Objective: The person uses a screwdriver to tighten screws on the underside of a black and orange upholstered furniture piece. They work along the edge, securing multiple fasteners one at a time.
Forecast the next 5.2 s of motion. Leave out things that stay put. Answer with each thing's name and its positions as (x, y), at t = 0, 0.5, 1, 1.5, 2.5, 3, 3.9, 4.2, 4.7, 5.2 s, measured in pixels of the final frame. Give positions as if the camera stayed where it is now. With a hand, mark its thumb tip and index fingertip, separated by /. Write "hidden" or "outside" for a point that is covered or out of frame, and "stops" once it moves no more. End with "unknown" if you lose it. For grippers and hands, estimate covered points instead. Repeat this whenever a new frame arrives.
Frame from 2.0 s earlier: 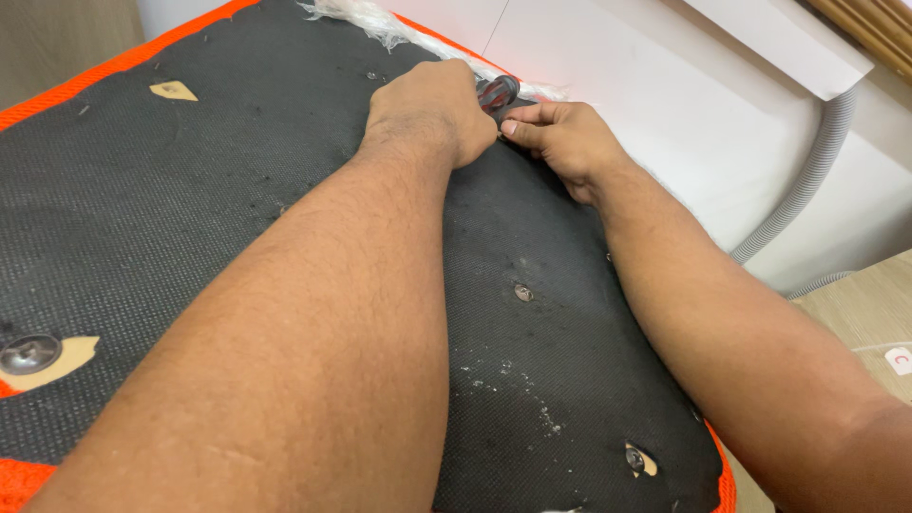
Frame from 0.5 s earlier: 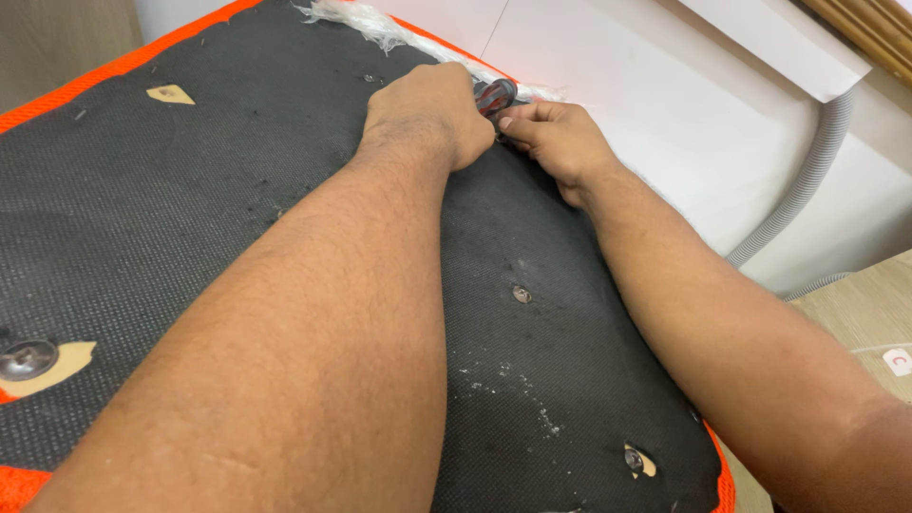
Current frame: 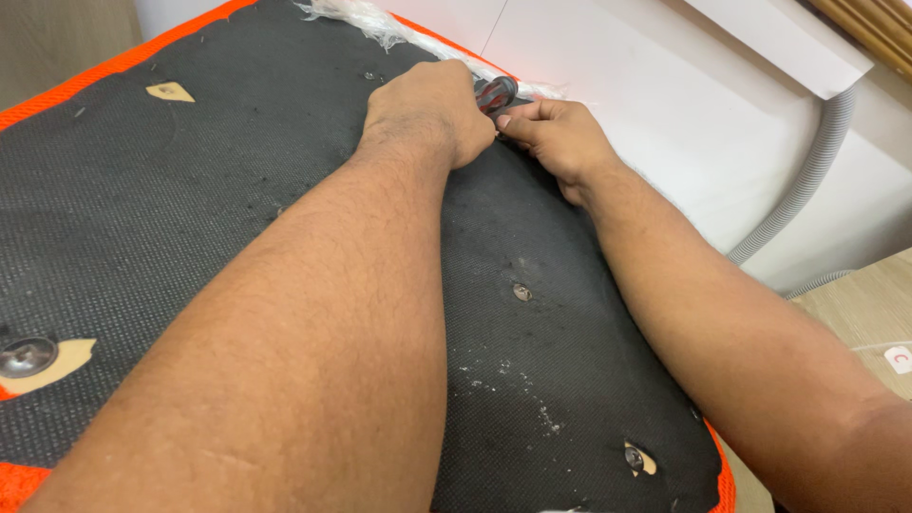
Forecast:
right hand: (504, 122)/(501, 127) (502, 123)/(506, 129) (506, 118)/(503, 121) (508, 126)/(504, 106) (507, 124)/(505, 100) (504, 121)/(507, 107) (503, 119)/(505, 109) (506, 120)/(500, 107) (505, 119)/(502, 106) (506, 119)/(509, 109)

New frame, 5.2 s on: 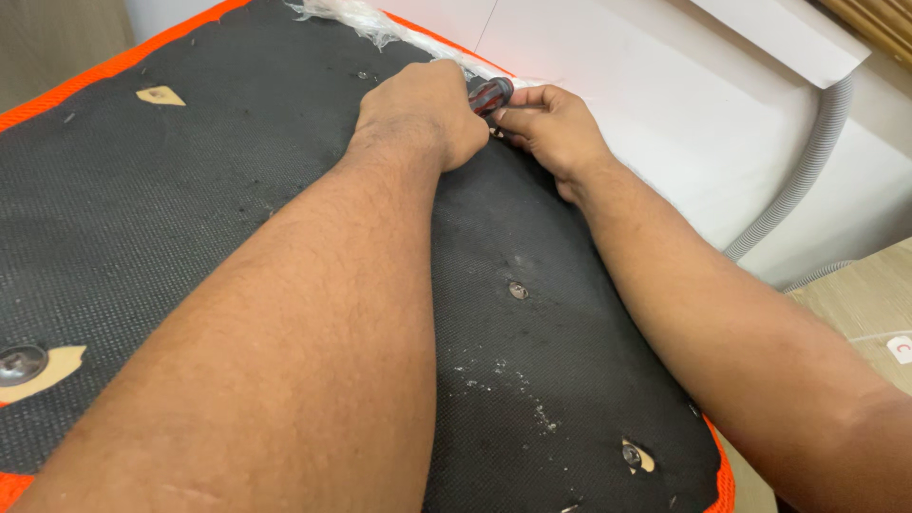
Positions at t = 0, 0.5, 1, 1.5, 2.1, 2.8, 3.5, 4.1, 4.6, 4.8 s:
red and black screwdriver: (484, 97) (485, 99) (487, 98) (486, 98) (486, 100) (485, 98) (487, 97) (485, 82) (496, 22) (514, 29)
left hand: (466, 131)/(449, 109) (465, 131)/(449, 110) (467, 130)/(449, 109) (459, 131)/(449, 112) (464, 129)/(448, 105) (463, 129)/(450, 110) (464, 129)/(448, 112) (469, 117)/(449, 84) (494, 29)/(485, 22) (523, 37)/(501, 20)
right hand: (501, 116)/(505, 106) (504, 113)/(496, 101) (500, 121)/(502, 105) (502, 112)/(496, 99) (497, 117)/(499, 106) (500, 117)/(496, 98) (496, 120)/(494, 105) (501, 124)/(500, 100) (506, 105)/(488, 93) (489, 111)/(481, 103)

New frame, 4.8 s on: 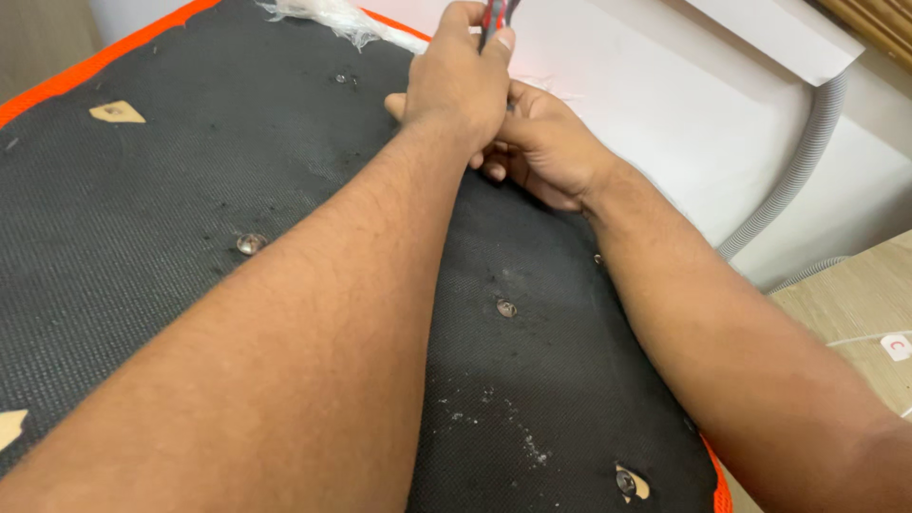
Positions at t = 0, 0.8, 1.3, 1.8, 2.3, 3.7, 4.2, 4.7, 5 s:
red and black screwdriver: (493, 26) (557, 45) (547, 35) (546, 38) (543, 38) (543, 42) stops
left hand: (504, 33)/(481, 15) (480, 156)/(472, 146) (477, 158)/(471, 150) (474, 162)/(471, 152) (474, 158)/(470, 147) (475, 156)/(469, 147) (477, 158)/(469, 153) stops
right hand: (470, 114)/(461, 105) (520, 78)/(516, 68) (518, 72)/(515, 60) (509, 76)/(510, 62) (502, 83)/(504, 76) (506, 90)/(500, 81) (508, 91)/(501, 77) (509, 89)/(501, 76) (510, 89)/(503, 64)

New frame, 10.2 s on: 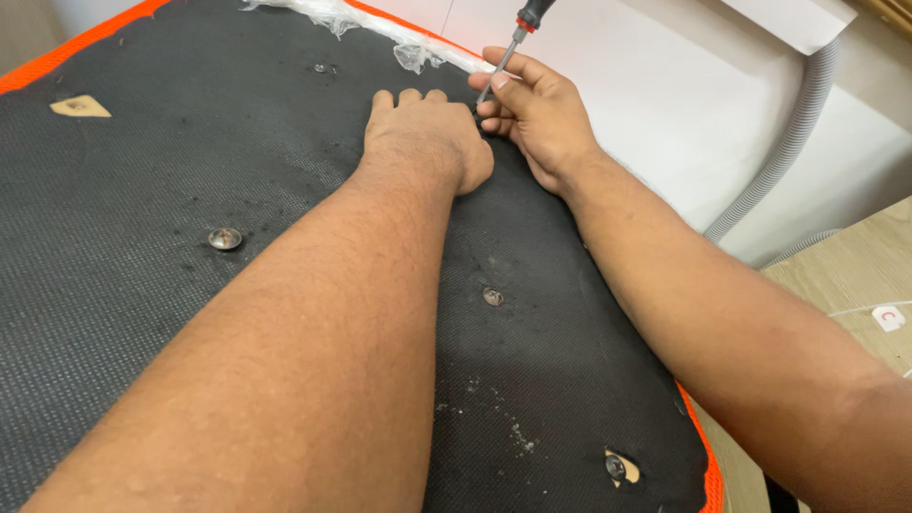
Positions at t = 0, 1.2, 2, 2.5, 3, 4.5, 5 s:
red and black screwdriver: (523, 30) (527, 34) (526, 34) (523, 33) (549, 36) (568, 32) (569, 38)
left hand: (462, 147)/(455, 138) (460, 148)/(453, 139) (460, 148)/(454, 143) (457, 149)/(455, 147) (459, 142)/(453, 128) (462, 116)/(437, 111) (473, 117)/(440, 109)
right hand: (497, 78)/(485, 57) (493, 75)/(487, 68) (495, 75)/(487, 65) (497, 77)/(485, 61) (512, 69)/(511, 65) (534, 63)/(524, 57) (532, 70)/(528, 59)

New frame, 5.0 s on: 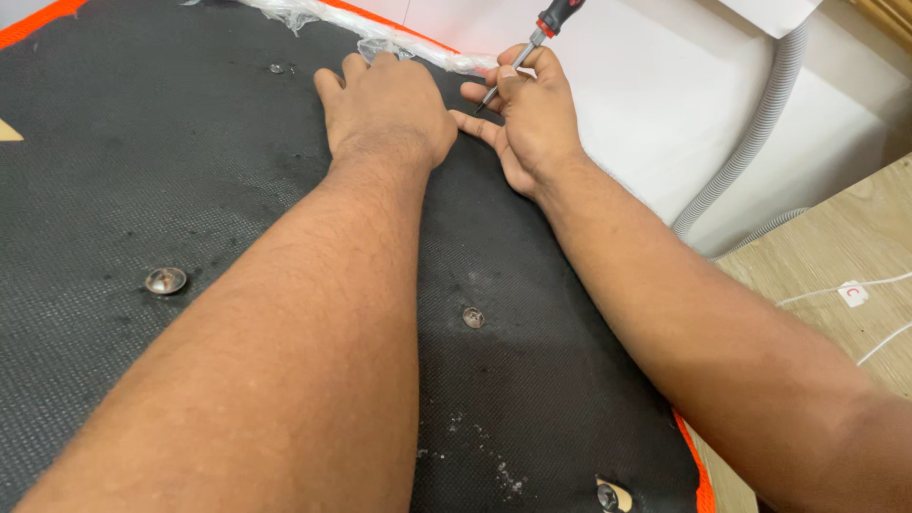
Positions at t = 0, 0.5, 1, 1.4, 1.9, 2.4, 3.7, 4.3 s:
left hand: (445, 119)/(409, 110) (437, 120)/(415, 99) (437, 122)/(413, 116) (448, 123)/(412, 107) (438, 121)/(412, 103) (460, 121)/(424, 98) (445, 123)/(422, 107) (445, 113)/(417, 97)

